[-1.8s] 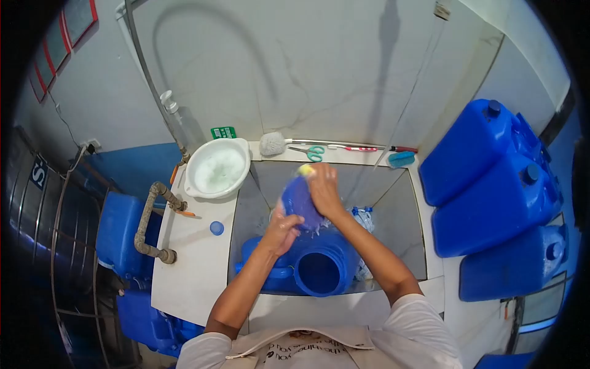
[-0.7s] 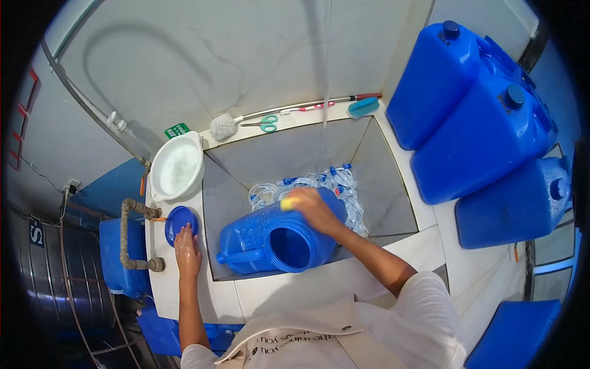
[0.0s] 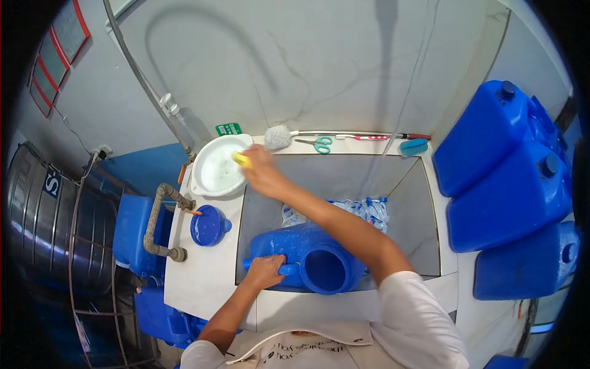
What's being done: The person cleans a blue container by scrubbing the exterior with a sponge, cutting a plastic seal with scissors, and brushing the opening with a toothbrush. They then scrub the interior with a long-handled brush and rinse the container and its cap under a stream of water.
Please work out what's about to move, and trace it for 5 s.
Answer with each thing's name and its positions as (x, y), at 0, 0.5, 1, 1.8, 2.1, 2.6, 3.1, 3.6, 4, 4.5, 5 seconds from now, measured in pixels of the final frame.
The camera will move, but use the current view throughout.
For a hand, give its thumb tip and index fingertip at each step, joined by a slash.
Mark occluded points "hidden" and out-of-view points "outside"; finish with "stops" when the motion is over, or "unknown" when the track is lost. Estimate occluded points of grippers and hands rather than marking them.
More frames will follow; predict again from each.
blue wide-mouth water container: (302, 256) (313, 248) (320, 239) (237, 234) (240, 233) (240, 235) (241, 239) (241, 239) (241, 236) (263, 245) (300, 265)
yellow and green sponge: (242, 161) (221, 168) stops
teal-handled scissors: (318, 144) (319, 144) (377, 173) (388, 182) (373, 190) (384, 205) (384, 205) (410, 205) (369, 182) (336, 186) (356, 210)
printed plastic seal: hidden hidden (353, 203) (353, 203) (353, 203) (353, 203) (353, 203) (353, 203) (348, 198) (364, 214) hidden
left hand: (285, 272)/(282, 264) (286, 268)/(282, 262) (243, 259)/(240, 249) (163, 263)/(150, 253) (163, 262)/(152, 253) (163, 267)/(154, 259) (162, 266)/(155, 262) (162, 271)/(157, 268) (163, 270)/(160, 268) (171, 266)/(169, 265) (232, 278)/(221, 282)
right hand: (245, 170)/(246, 154) (326, 148)/(325, 146) (383, 182)/(385, 174) (406, 180)/(400, 171) (377, 178)/(380, 174) (399, 214)/(405, 204) (400, 212)/(404, 201) (412, 207)/(414, 197) (358, 198)/(360, 188) (349, 194)/(348, 183) (359, 223)/(361, 218)

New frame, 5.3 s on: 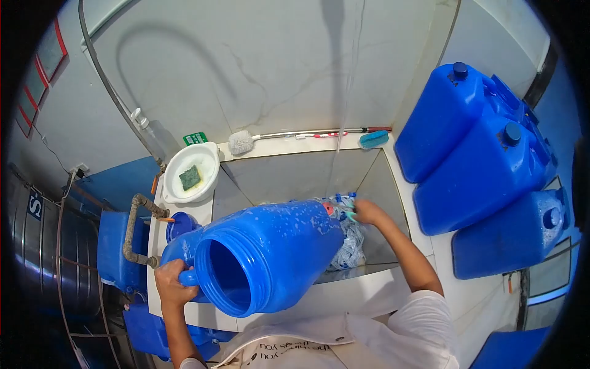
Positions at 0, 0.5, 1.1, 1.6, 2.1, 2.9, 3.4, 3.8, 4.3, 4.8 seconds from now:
blue wide-mouth water container: (258, 254) (215, 263) (194, 272) (191, 272) (189, 250) (190, 244) (184, 243) (181, 243) (193, 244) (202, 243)
teal-handled scissors: (346, 213) (293, 156) (279, 146) stops
pink and white toothbrush: (324, 135) (324, 135) (314, 138) (198, 152) (266, 155) (290, 220) (282, 207) (270, 199) (277, 214) (275, 252)
left hand: (197, 272)/(187, 276) (146, 278)/(143, 276) (140, 289)/(137, 288) (137, 298)/(134, 297) (131, 290)/(129, 289) (126, 284)/(123, 282) stops
right hand: (350, 216)/(353, 209) (299, 160)/(302, 154) (327, 137)/(327, 136) (212, 148)/(208, 145) (310, 155)/(301, 149) (332, 195)/(319, 183) (300, 195)/(290, 182) (287, 195)/(276, 183) (322, 172)/(311, 167) (326, 184)/(332, 180)

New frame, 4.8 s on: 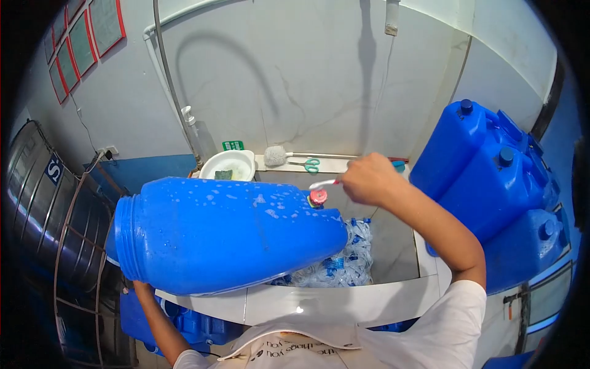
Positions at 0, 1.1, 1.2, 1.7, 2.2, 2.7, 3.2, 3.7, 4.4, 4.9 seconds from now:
blue wide-mouth water container: (229, 233) (217, 232) (215, 232) (256, 228) (284, 217) (284, 220) (290, 220) (288, 224) (281, 223) (278, 221)
pink and white toothbrush: (334, 182) (328, 188) (321, 187) (347, 162) stops
teal scrub brush: (398, 166) (398, 166) (398, 166) (398, 166) (388, 157) (367, 162) (373, 165) (379, 163) (364, 220) (354, 250)
left hand: (148, 255)/(143, 251) (149, 254)/(143, 250) (150, 256)/(144, 251) (183, 275)/(173, 268) (230, 258)/(223, 258) (229, 261)/(222, 255) (232, 265)/(232, 262) (226, 272)/(224, 264) (221, 274)/(221, 264) (222, 268)/(222, 261)
right hand: (352, 185)/(356, 184) (334, 195)/(327, 187) (328, 194)/(321, 187) (358, 169)/(357, 166) (392, 150)/(392, 150) (367, 164)/(358, 169) (371, 170)/(363, 173) (376, 156)/(369, 158) (344, 216)/(341, 218) (347, 232)/(344, 233)

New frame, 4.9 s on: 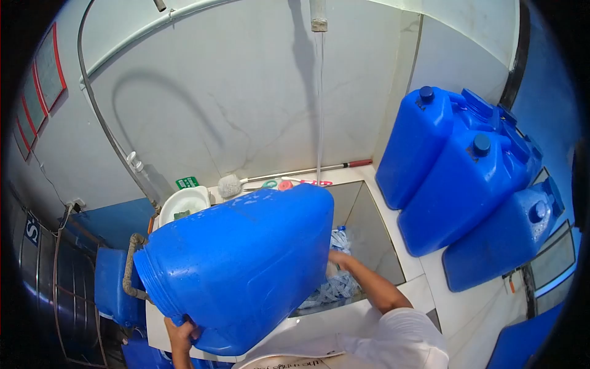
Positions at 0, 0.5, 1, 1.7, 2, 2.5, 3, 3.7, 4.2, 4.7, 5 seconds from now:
blue wide-mouth water container: (238, 264) (275, 255) (290, 249) (306, 240) (311, 240) (306, 237) (290, 239) (281, 251) (284, 253) (286, 243) (290, 233)
teal scrub brush: (331, 268) (347, 171) stops
left hand: (194, 322)/(194, 314) (230, 283)/(228, 278) (285, 249)/(277, 246) (314, 223)/(305, 213) (322, 213)/(319, 200) (304, 228)/(302, 212) (281, 240)/(278, 222) (281, 260)/(276, 244) (290, 258)/(279, 250) (291, 237)/(282, 232) (297, 229)/(287, 225)
right hand: (320, 250)/(318, 251) (352, 168)/(352, 162) (311, 185)/(307, 190) (316, 179)/(312, 184) (310, 173)/(301, 179) (317, 180)/(315, 184) (317, 187)/(315, 194) (318, 191)/(318, 199) (314, 182)/(312, 186) (339, 165)/(339, 160) (323, 169)/(321, 165)

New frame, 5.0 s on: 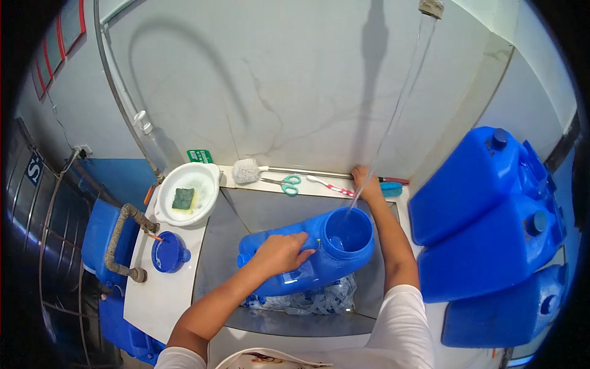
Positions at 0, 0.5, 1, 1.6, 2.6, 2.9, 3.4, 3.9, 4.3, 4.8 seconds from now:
blue wide-mouth water container: (304, 254) (305, 257) (303, 263) (307, 269) (299, 278) (294, 275) (297, 272) (303, 269) (295, 270) (298, 273)
long-handled brush with white head: (320, 173) (330, 156) (446, 151) (367, 231) (345, 283) (334, 280) (352, 278) (356, 282) (353, 262) (345, 256)
left hand: (314, 252)/(302, 243) (316, 254)/(304, 245) (316, 239)/(307, 228) (324, 249)/(313, 237) (300, 288)/(286, 274) (294, 282)/(278, 269) (303, 277)/(288, 263) (320, 272)/(307, 257) (309, 268)/(298, 254) (322, 277)/(312, 262)
right hand: (357, 179)/(355, 174) (364, 158)/(361, 150) (495, 138)/(482, 133) (434, 198)/(443, 171) (347, 282)/(351, 292) (335, 279)/(340, 285) (347, 270)/(355, 280) (393, 251)/(393, 268) (391, 216)/(394, 231) (380, 222)/(383, 237)

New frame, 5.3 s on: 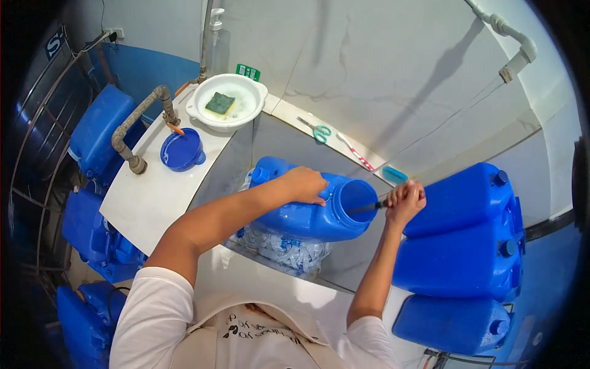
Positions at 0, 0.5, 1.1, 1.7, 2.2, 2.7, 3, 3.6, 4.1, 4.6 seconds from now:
blue wide-mouth water container: (312, 201) (310, 202) (306, 203) (308, 204) (309, 207) (310, 204) (311, 205) (310, 207) (309, 204) (322, 194)
long-handled brush with white head: (367, 208) (358, 197) (358, 196) (360, 202) (459, 215) (476, 263) (365, 242) (361, 262) stops
left hand: (324, 206)/(315, 191) (328, 208)/(320, 192) (323, 207)/(314, 191) (326, 207)/(318, 190) (331, 202)/(322, 188) (335, 194)/(324, 181) (335, 194)/(323, 181) (341, 198)/(330, 188) (335, 192)/(325, 180) (342, 181)/(341, 161)
right hand: (411, 181)/(412, 193) (395, 173)/(397, 189) (397, 168)/(396, 183) (409, 180)/(405, 192) unknown

